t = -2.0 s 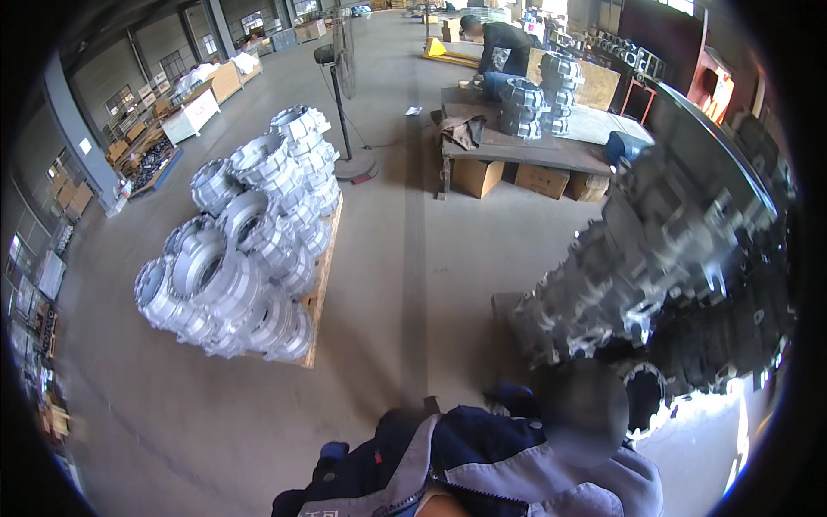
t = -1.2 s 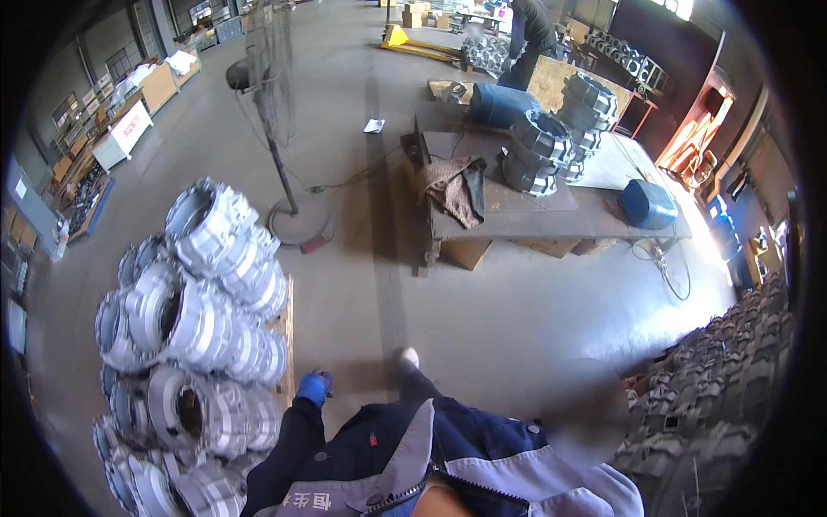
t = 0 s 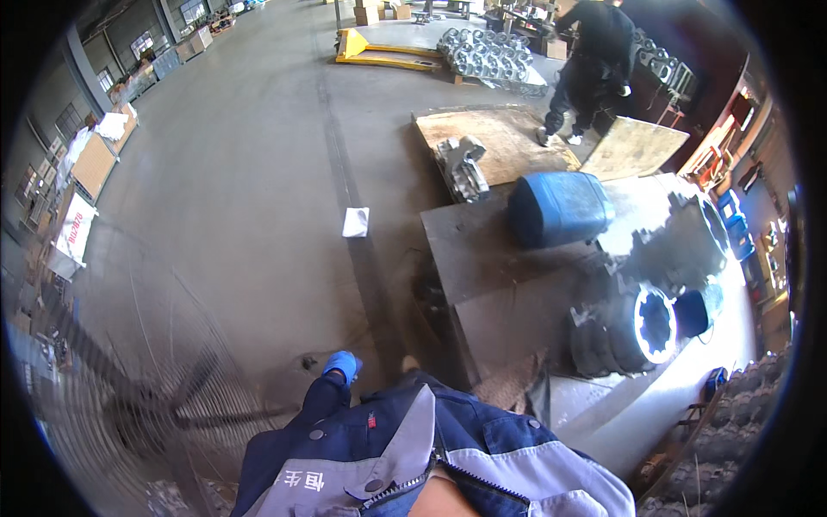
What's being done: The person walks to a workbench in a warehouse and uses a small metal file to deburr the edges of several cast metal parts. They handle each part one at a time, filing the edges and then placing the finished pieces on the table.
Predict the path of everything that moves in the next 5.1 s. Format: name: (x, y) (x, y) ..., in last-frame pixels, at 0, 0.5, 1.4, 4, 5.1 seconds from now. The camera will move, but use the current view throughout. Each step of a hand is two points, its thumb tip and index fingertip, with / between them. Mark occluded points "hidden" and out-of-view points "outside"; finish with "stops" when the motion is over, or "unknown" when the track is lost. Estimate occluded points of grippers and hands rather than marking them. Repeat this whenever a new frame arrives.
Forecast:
left hand: (355, 362)/(353, 367) (297, 302)/(295, 298) (258, 155)/(256, 161) (311, 30)/(310, 31) (380, 7)/(380, 8)
right hand: (488, 414)/(494, 418) (417, 247)/(423, 249) (303, 91)/(308, 98) (347, 47)/(350, 48) (381, 25)/(381, 27)

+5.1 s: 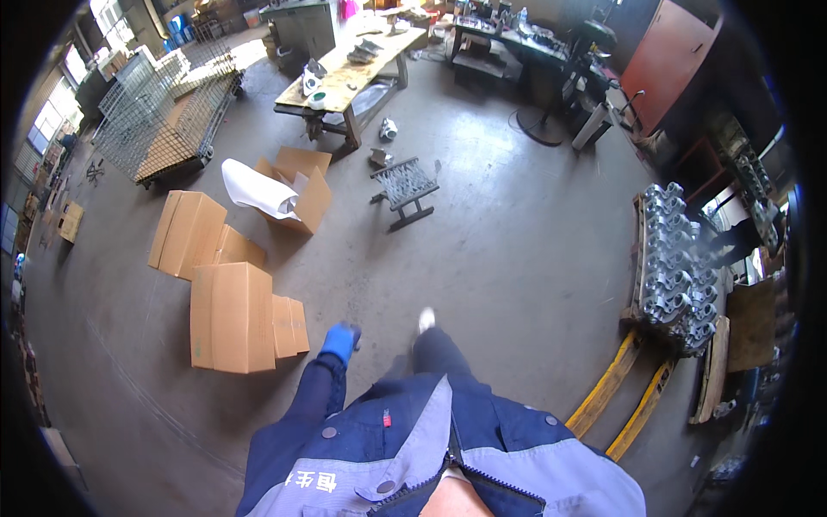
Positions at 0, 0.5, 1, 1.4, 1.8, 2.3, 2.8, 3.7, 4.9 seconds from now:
small flat metal file: hidden (356, 88) (356, 88) (359, 88) (374, 84) (400, 88) (392, 90) (371, 89) (380, 76)
triangular flanged metal casting: (380, 158) (380, 158) (380, 158) (380, 158) (380, 158) (388, 166) (374, 97) (360, 87) (359, 86)
left hand: (356, 339)/(353, 338) (321, 295)/(317, 291) (354, 176)/(356, 179) (385, 145)/(384, 149) (396, 160)/(388, 174) (385, 172)/(381, 176) (368, 100)/(364, 94) (356, 97)/(360, 90) (361, 100)/(363, 92)
right hand: (518, 412)/(517, 414) (484, 195)/(488, 198) (390, 95)/(391, 95) (362, 97)/(366, 92) (381, 90)/(380, 92) (404, 94)/(402, 98) (391, 97)/(388, 95) (368, 93)/(367, 92) (389, 82)/(384, 79)

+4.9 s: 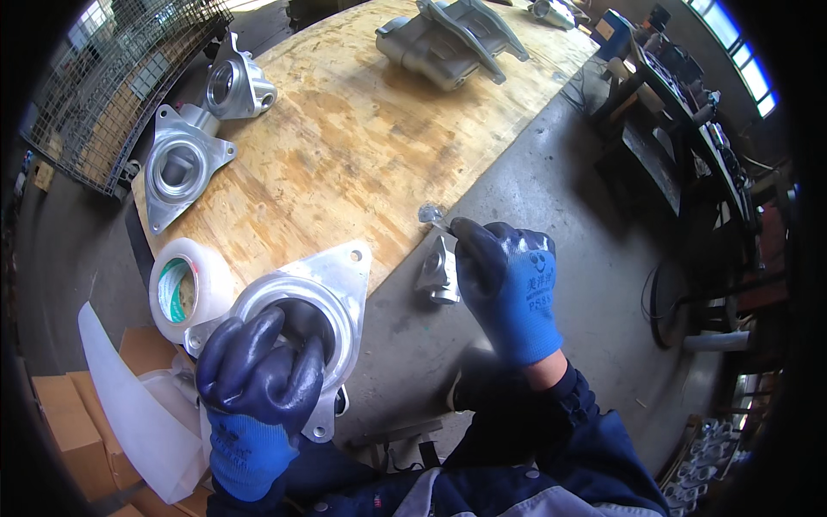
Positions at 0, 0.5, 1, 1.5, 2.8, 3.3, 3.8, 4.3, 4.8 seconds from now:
small flat metal file: (446, 229) (448, 232) (392, 280) (374, 282) (373, 281) (385, 277) stops
triangular flanged metal casting: (300, 323) (303, 323) (284, 332) (288, 328) stops
right hand: (471, 251)/(458, 230) (468, 250)/(462, 228) (452, 301)/(417, 270) (436, 314)/(395, 274) (435, 305)/(398, 268) (445, 304)/(409, 272) (443, 312)/(402, 275) stops

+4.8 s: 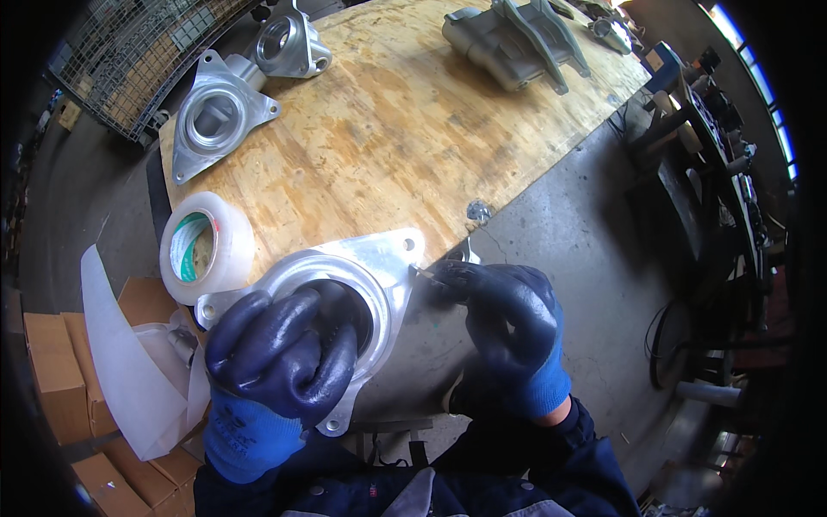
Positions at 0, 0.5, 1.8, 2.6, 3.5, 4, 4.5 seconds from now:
small flat metal file: (432, 277) (436, 278) (428, 290) (423, 300) (436, 282) stops
left hand: (329, 368)/(353, 344) (315, 364)/(349, 344) stops

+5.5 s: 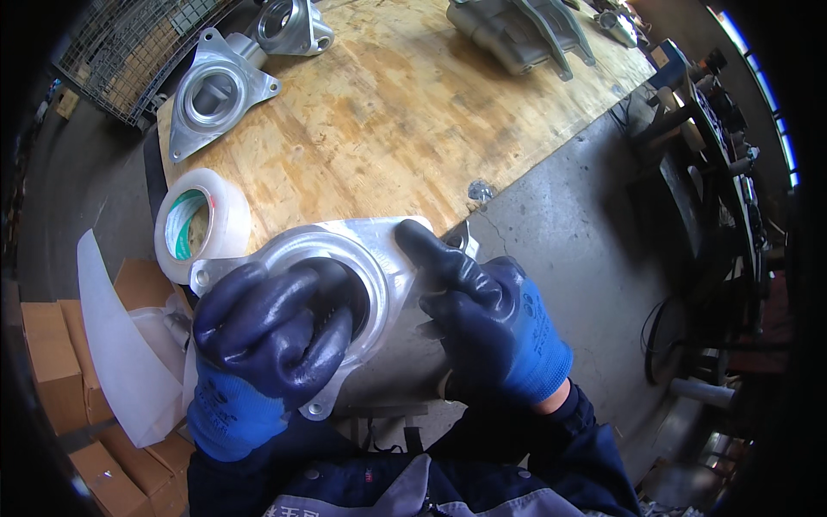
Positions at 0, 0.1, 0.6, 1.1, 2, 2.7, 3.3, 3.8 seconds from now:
triangular flanged metal casting: (326, 291) (328, 289) (321, 282) (327, 291) (265, 314) (108, 423) (149, 315) (190, 326)
left hand: (322, 346)/(347, 327) (318, 345)/(350, 325) (310, 344)/(344, 320) (305, 337)/(349, 324) (289, 352)/(281, 350) (127, 413)/(96, 405) (133, 312)/(135, 305) (208, 335)/(201, 334)
right hand: (444, 321)/(444, 314) (445, 328)/(445, 317) (492, 336)/(463, 313) (452, 305)/(447, 285) (457, 323)/(438, 325) (456, 330)/(449, 334) (473, 331)/(467, 336) (460, 337)/(446, 337)

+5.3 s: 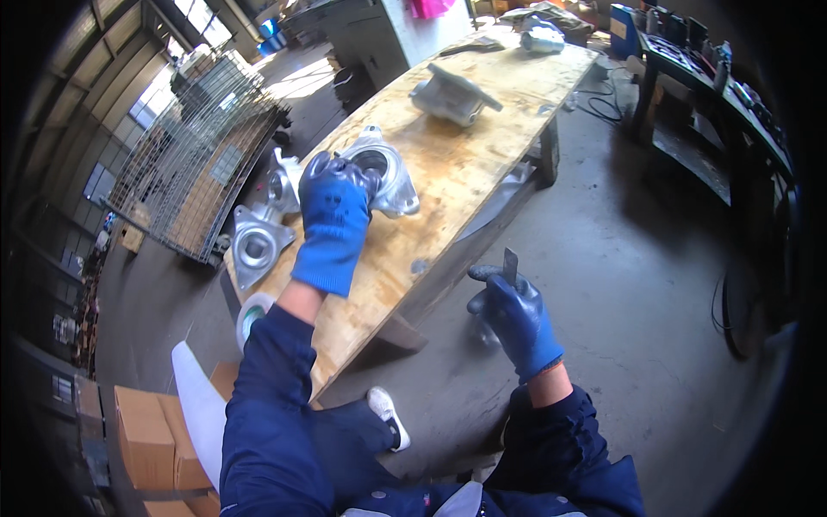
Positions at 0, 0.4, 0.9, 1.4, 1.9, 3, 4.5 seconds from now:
small flat metal file: (510, 269) (404, 356) (385, 359) (403, 345) (394, 330) (399, 334) (440, 273)
triangular flanged metal casting: (375, 174) (302, 327) (306, 369) (310, 383) (307, 380) (298, 356) (299, 353)
left hand: (370, 177)/(368, 183) (309, 355)/(318, 342) (318, 400)/(318, 367) (291, 391)/(249, 345) (299, 367)/(262, 328) (297, 355)/(260, 333) (290, 353)/(256, 329)
right hand: (488, 280)/(472, 275) (380, 373)/(371, 359) (360, 383)/(356, 378) (379, 395)/(370, 388) (367, 367)/(365, 358) (411, 345)/(405, 330) (457, 297)/(452, 285)

